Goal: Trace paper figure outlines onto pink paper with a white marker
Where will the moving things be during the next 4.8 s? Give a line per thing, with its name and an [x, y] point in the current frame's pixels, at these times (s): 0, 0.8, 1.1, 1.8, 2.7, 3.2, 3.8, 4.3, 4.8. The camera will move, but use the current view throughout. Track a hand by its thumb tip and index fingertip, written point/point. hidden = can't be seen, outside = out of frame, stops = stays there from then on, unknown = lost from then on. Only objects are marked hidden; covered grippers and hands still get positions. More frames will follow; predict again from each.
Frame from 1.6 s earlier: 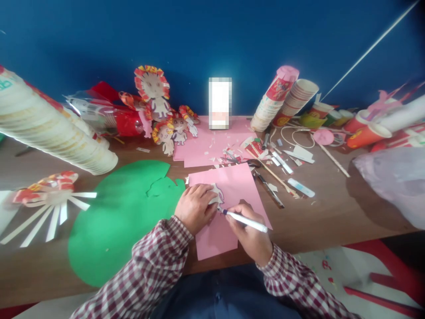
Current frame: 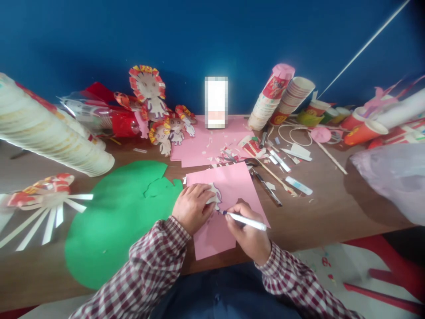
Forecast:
white marker with purple tip: [245, 221] [247, 220] [246, 219] [246, 218] [250, 219] [249, 217] [248, 193] [239, 194] [239, 196]
right hand: [228, 216]/[229, 217] [229, 215]/[230, 217] [230, 215]/[230, 217] [229, 215]/[229, 216] [231, 214]/[232, 215] [231, 213]/[232, 214] [232, 202]/[234, 203] [225, 204]/[225, 206] [224, 206]/[224, 207]

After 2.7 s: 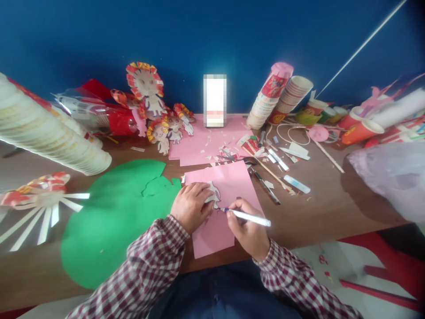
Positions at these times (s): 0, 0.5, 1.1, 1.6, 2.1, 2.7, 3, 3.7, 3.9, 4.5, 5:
white marker with purple tip: [248, 217] [247, 216] [247, 191] [238, 193] [238, 194] [237, 195] [239, 193] [243, 190] [244, 189] [239, 194] [237, 195]
right hand: [229, 213]/[231, 213] [229, 211]/[230, 212] [230, 200]/[233, 201] [223, 203]/[224, 204] [223, 205]/[223, 206] [223, 205]/[223, 206] [224, 204]/[225, 205] [226, 198]/[228, 201] [227, 196]/[229, 198] [222, 201]/[224, 203] [221, 201]/[222, 203]

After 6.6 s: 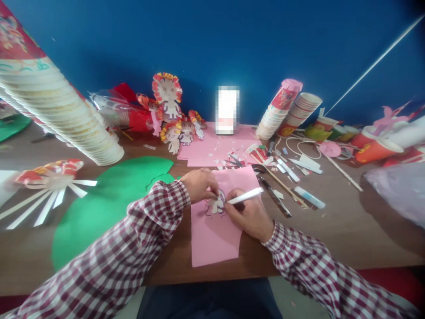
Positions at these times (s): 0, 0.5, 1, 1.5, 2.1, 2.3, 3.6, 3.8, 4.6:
white marker with purple tip: [244, 197] [244, 197] [244, 196] [243, 197] [243, 197] [243, 197] [268, 194] [301, 191] [245, 196]
right hand: [227, 203]/[227, 206] [227, 203]/[227, 206] [227, 204]/[227, 206] [227, 205]/[227, 208] [228, 207]/[227, 209] [228, 208]/[227, 209] [245, 192]/[246, 192] [265, 184]/[265, 182] [226, 201]/[228, 204]

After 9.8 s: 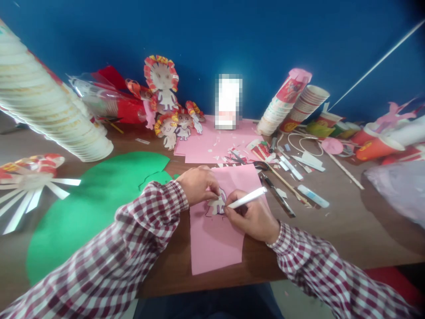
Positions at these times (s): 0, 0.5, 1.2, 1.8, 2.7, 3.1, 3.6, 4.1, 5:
white marker with purple tip: [246, 198] [253, 193] [249, 200] [249, 198] [246, 199] stops

